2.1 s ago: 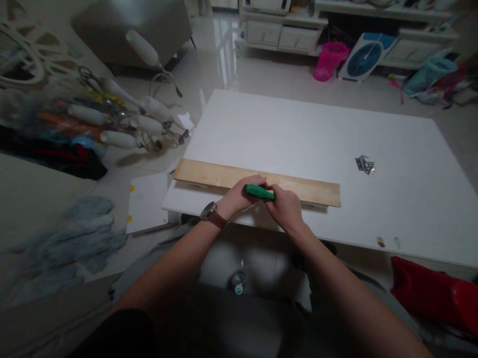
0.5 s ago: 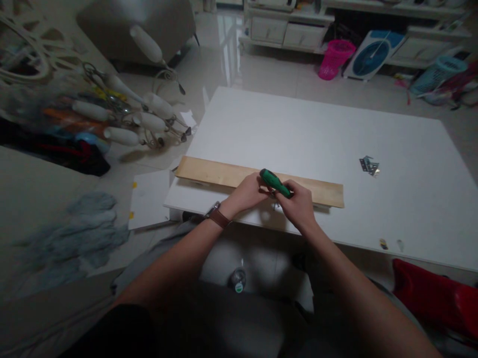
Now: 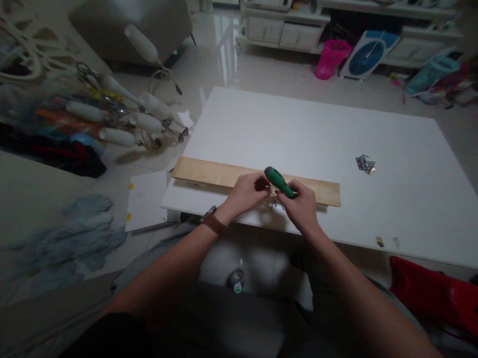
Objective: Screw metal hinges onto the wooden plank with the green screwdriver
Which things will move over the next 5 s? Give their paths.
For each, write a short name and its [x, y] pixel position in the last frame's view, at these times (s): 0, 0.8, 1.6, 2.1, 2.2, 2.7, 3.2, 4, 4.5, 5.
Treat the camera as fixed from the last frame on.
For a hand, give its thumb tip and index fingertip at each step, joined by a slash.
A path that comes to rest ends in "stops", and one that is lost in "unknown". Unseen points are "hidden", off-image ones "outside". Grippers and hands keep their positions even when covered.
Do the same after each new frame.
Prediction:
green screwdriver: [285, 189] [293, 216] [295, 211] [317, 181] [322, 175] [300, 181] [295, 184] [311, 181] [302, 180] [294, 180]
metal hinge: [270, 189] [259, 176] [261, 178] [266, 183] [266, 183] [274, 183] [275, 188] [288, 181] [283, 180] [275, 182]
small wooden block: hidden [274, 184] [274, 184] [274, 184] [274, 184] [274, 184] [274, 184] [271, 184] [237, 173] [221, 173]
left hand: [267, 191]/[270, 189] [259, 174]/[256, 173] [258, 180]/[256, 170] [264, 183]/[263, 180] [264, 184]/[263, 181] [268, 185]/[268, 176] [274, 189]/[270, 177] [262, 194]/[268, 177] [231, 185]/[236, 162] [220, 183]/[230, 161]
right hand: [278, 192]/[283, 197] [298, 217]/[295, 217] [294, 213]/[293, 214] unknown

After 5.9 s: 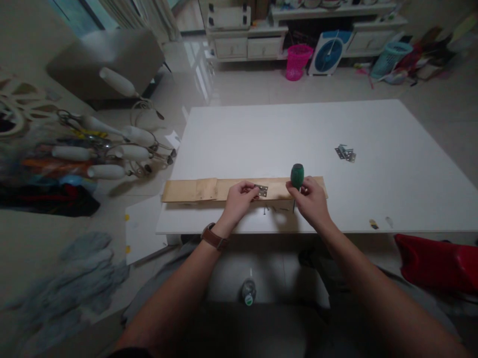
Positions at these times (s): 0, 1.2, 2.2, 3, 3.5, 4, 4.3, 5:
green screwdriver: [297, 183] [312, 179] [310, 171] [307, 171] [305, 172] [305, 172] [314, 169] [315, 169]
metal hinge: [261, 191] [261, 195] hidden hidden hidden hidden [260, 201] [239, 189]
left hand: [261, 188]/[256, 189] [258, 191]/[261, 189] [281, 213]/[279, 217] [280, 212]/[276, 218] [278, 210]/[276, 216] [274, 206]/[272, 212] [261, 206]/[266, 204] [237, 193]/[241, 184]
right hand: [288, 185]/[291, 192] [302, 178]/[305, 184] [299, 168]/[303, 175] [296, 170]/[298, 172] [294, 170]/[296, 172] [293, 169]/[294, 171] [304, 164]/[305, 169] [306, 163]/[307, 170]

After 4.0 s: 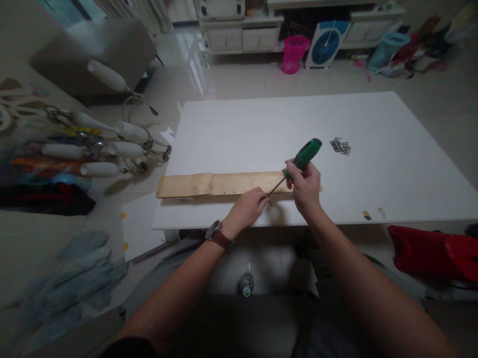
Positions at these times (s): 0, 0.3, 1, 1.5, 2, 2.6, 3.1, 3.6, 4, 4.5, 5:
green screwdriver: [297, 164] [307, 161] [308, 161] [306, 161] [295, 161] [270, 162] [265, 163] [259, 167] [252, 169] [234, 168] [233, 165]
metal hinge: hidden [255, 195] [234, 183] [236, 186] [235, 192] stops
small screw: hidden [265, 199] [265, 199] [266, 198] [254, 194] [234, 186] [229, 191] [228, 192] hidden hidden hidden
left hand: [269, 200]/[267, 206] [256, 200]/[261, 198] [232, 187]/[236, 179] [237, 191]/[240, 187] [233, 194]/[241, 193] [229, 202]/[237, 199] stops
right hand: [285, 161]/[288, 163] [297, 156]/[298, 162] [299, 155]/[300, 162] [297, 155]/[298, 163] [284, 155]/[287, 163] [258, 158]/[264, 162] [253, 160]/[259, 163] [246, 165]/[253, 166] [238, 171]/[244, 170] [230, 178]/[230, 171] [228, 175]/[233, 166]

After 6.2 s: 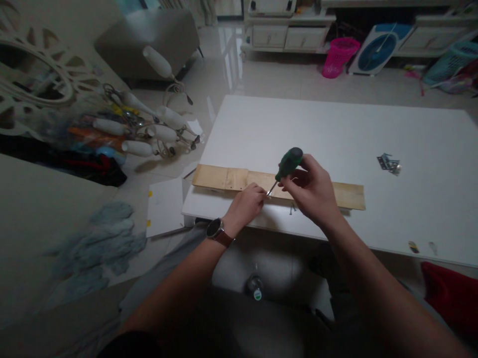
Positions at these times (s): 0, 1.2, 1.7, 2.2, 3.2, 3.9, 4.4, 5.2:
left hand: [261, 200]/[267, 201] [262, 200]/[269, 201] [260, 201]/[267, 201] [271, 191]/[274, 184] [276, 186]/[281, 184] [276, 186]/[276, 187] [272, 186]/[279, 175] [277, 187]/[280, 174]
right hand: [278, 179]/[284, 164] [278, 180]/[279, 170] [275, 180]/[283, 172] [276, 179]/[284, 173] [273, 182]/[282, 174] [275, 180]/[284, 173] [277, 181]/[281, 165] [276, 185]/[278, 171]

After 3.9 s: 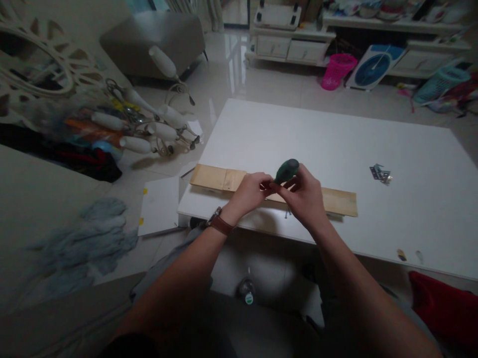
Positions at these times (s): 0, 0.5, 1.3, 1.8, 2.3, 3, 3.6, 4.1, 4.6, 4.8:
left hand: [273, 190]/[273, 190] [269, 189]/[276, 179] [273, 190]/[277, 178] [272, 189]/[276, 180] [272, 191]/[275, 181] [271, 191]/[276, 176] [274, 190]/[277, 176] [272, 189]/[276, 179] stops

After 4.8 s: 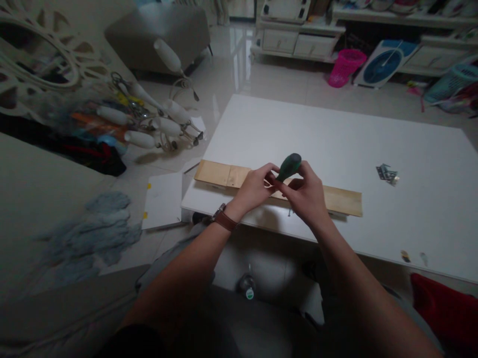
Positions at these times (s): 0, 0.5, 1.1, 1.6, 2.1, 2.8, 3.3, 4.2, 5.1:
right hand: [273, 181]/[284, 171] [279, 186]/[283, 168] [276, 187]/[281, 171] [272, 184]/[282, 173] [277, 185]/[282, 172] [278, 186]/[280, 172] [272, 183]/[279, 174] [269, 183]/[274, 176] [277, 188]/[277, 178]

